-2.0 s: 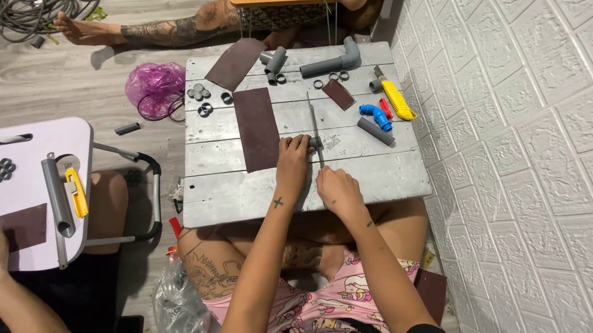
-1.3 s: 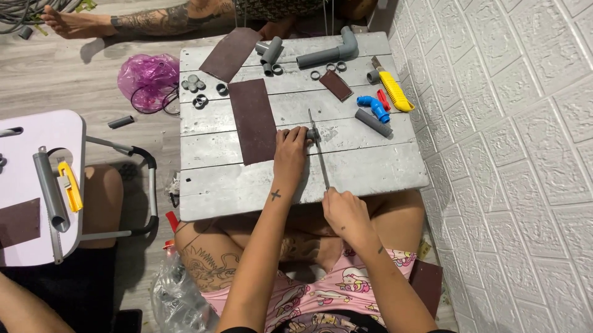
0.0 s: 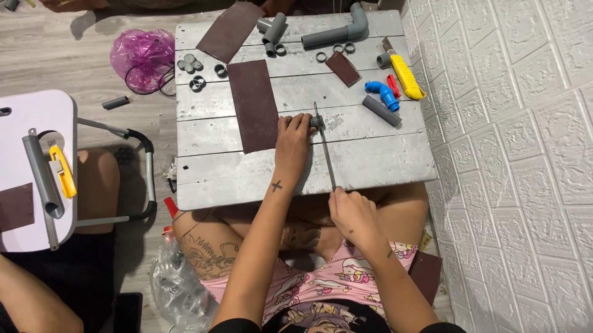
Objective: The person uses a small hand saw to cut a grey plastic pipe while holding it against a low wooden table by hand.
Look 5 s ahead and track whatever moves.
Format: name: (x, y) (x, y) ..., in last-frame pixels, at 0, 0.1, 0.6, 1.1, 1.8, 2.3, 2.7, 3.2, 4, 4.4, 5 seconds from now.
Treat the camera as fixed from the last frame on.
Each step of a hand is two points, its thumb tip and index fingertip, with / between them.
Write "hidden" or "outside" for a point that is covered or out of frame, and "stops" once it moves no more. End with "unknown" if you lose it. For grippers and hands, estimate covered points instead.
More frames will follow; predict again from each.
thin metal hacksaw blade: (325, 147) (322, 139) (315, 107) (326, 150) (317, 114) (323, 136) (321, 121) (348, 153) (314, 127) (307, 109) (290, 65)
short grey plastic pipe: (309, 122) (307, 122) (307, 123) (309, 122) (309, 124) (309, 122) (309, 123) (310, 123) (298, 113) (287, 85) (259, 62)
left hand: (314, 128)/(309, 117) (314, 128)/(309, 117) (313, 130)/(308, 118) (314, 128)/(309, 117) (314, 130)/(309, 118) (314, 129)/(308, 118) (315, 128)/(309, 118) (312, 128)/(309, 117) (304, 118)/(298, 106) (295, 90)/(285, 79) (274, 61)/(265, 58)
right hand: (331, 195)/(339, 206) (328, 184)/(336, 197) (321, 153)/(327, 165) (332, 197)/(340, 211) (323, 161)/(329, 174) (330, 181)/(336, 196) (327, 164)/(333, 179) (354, 206)/(358, 218) (324, 179)/(331, 194) (321, 158)/(330, 168) (342, 80)/(342, 78)

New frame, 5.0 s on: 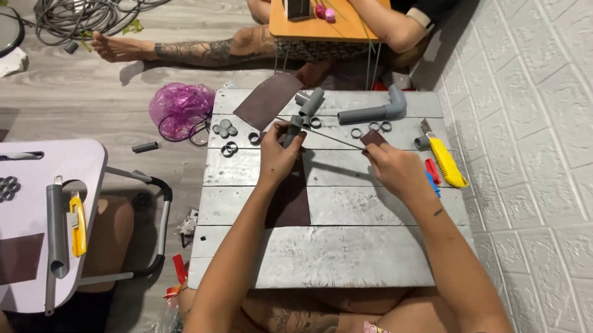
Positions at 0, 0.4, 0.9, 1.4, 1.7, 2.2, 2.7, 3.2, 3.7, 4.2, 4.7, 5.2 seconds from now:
thin metal hacksaw blade: (321, 135) (325, 132) (323, 132) (323, 132) (320, 133) (332, 119) (351, 98) (322, 93) (302, 84) (299, 86) (283, 104) (275, 106)
short grey plastic pipe: (292, 132) (297, 129) (305, 126) (303, 127) (294, 128) (303, 134) (322, 243) (295, 127) (294, 116) (292, 118) (273, 110) (266, 110)
left hand: (306, 133)/(298, 128) (307, 133)/(298, 126) (312, 133)/(304, 138) (303, 135)/(296, 135) (303, 135)/(294, 137) (312, 140)/(307, 132) (324, 259)/(325, 232) (300, 133)/(297, 118) (298, 124)/(296, 108) (297, 124)/(293, 110) (281, 116)/(273, 102) (271, 114)/(262, 103)
right hand: (371, 155)/(370, 152) (374, 155)/(373, 152) (365, 159)/(366, 156) (362, 159)/(361, 155) (361, 157)/(363, 158) (349, 163)/(350, 159) (360, 169)/(358, 170) (332, 157)/(333, 163) (310, 144)/(312, 148) (308, 146)/(311, 147) (301, 158)/(304, 156) (298, 161)/(302, 156)

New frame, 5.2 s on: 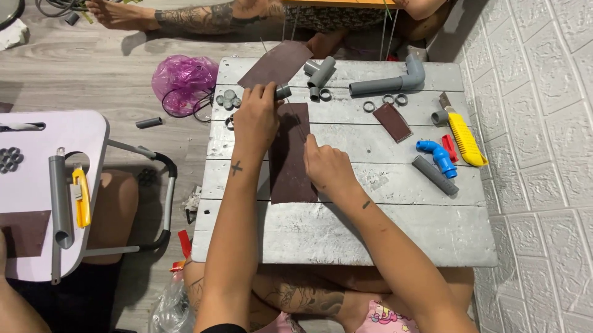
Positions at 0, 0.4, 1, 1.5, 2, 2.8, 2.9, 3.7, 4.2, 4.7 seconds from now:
thin metal hacksaw blade: (285, 90) (280, 100) (280, 103) (338, 76) (403, 46) (327, 81) (327, 82) (316, 101) (314, 109) (320, 94)
short grey plastic pipe: (275, 94) (266, 90) (266, 92) (283, 101) (350, 161) (335, 133) (335, 134) (304, 111) (287, 107) (323, 121)
left hand: (281, 99)/(272, 87) (278, 98)/(267, 86) (273, 99)/(263, 88) (296, 106)/(281, 95) (365, 164)/(356, 142) (343, 140)/(337, 119) (343, 141)/(338, 119) (314, 120)/(304, 104) (298, 117)/(284, 109) (328, 130)/(314, 124)
right hand: (309, 150)/(312, 145) (306, 150)/(311, 149) (307, 148)/(312, 150) (388, 128)/(387, 121) (394, 128)/(397, 127) (358, 146)/(363, 155) (357, 146)/(363, 155) (355, 152)/(361, 160) (355, 154)/(362, 161) (355, 149)/(362, 155)

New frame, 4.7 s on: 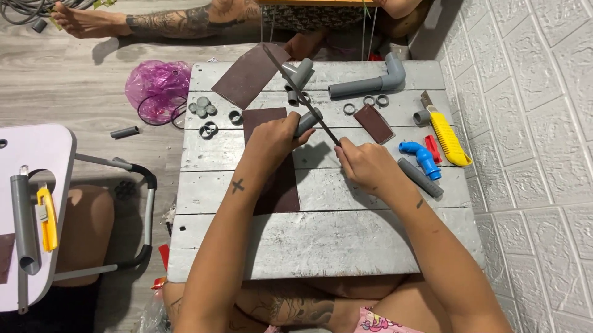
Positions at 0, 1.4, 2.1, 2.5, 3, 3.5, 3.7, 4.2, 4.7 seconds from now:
thin metal hacksaw blade: (300, 95) (298, 104) (300, 114) (303, 106) (296, 106) (303, 90) (300, 91) (302, 92) (294, 101)
short grey plastic pipe: (305, 123) (283, 109) (270, 105) (288, 113) (272, 102) (285, 109) (301, 121) (303, 119) (282, 109)
left hand: (310, 132)/(296, 126) (291, 117)/(276, 115) (285, 115)/(271, 112) (294, 121)/(279, 114) (284, 112)/(267, 109) (294, 121)/(278, 111) (307, 128)/(294, 119) (310, 128)/(296, 121) (297, 121)/(282, 115)

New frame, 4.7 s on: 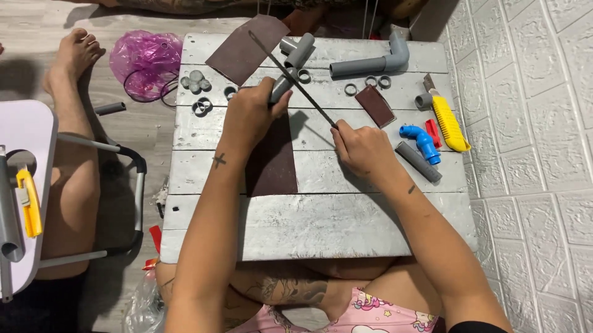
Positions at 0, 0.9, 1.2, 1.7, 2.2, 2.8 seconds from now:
thin metal hacksaw blade: (293, 80) (327, 47) (319, 59) (327, 48) (297, 63) (284, 85)
short grey plastic pipe: (280, 88) (310, 124) (353, 256) (302, 113) (303, 113) (272, 91)
left hand: (294, 101)/(279, 95) (319, 140)/(306, 124) (368, 274)/(355, 235) (311, 131)/(297, 109) (309, 122)/(295, 111) (280, 101)/(266, 93)
right hand: (335, 131)/(343, 138) (350, 119)/(357, 120) (348, 126)/(355, 131) (346, 124)/(346, 125) (323, 131)/(327, 142) (317, 140)/(325, 150)

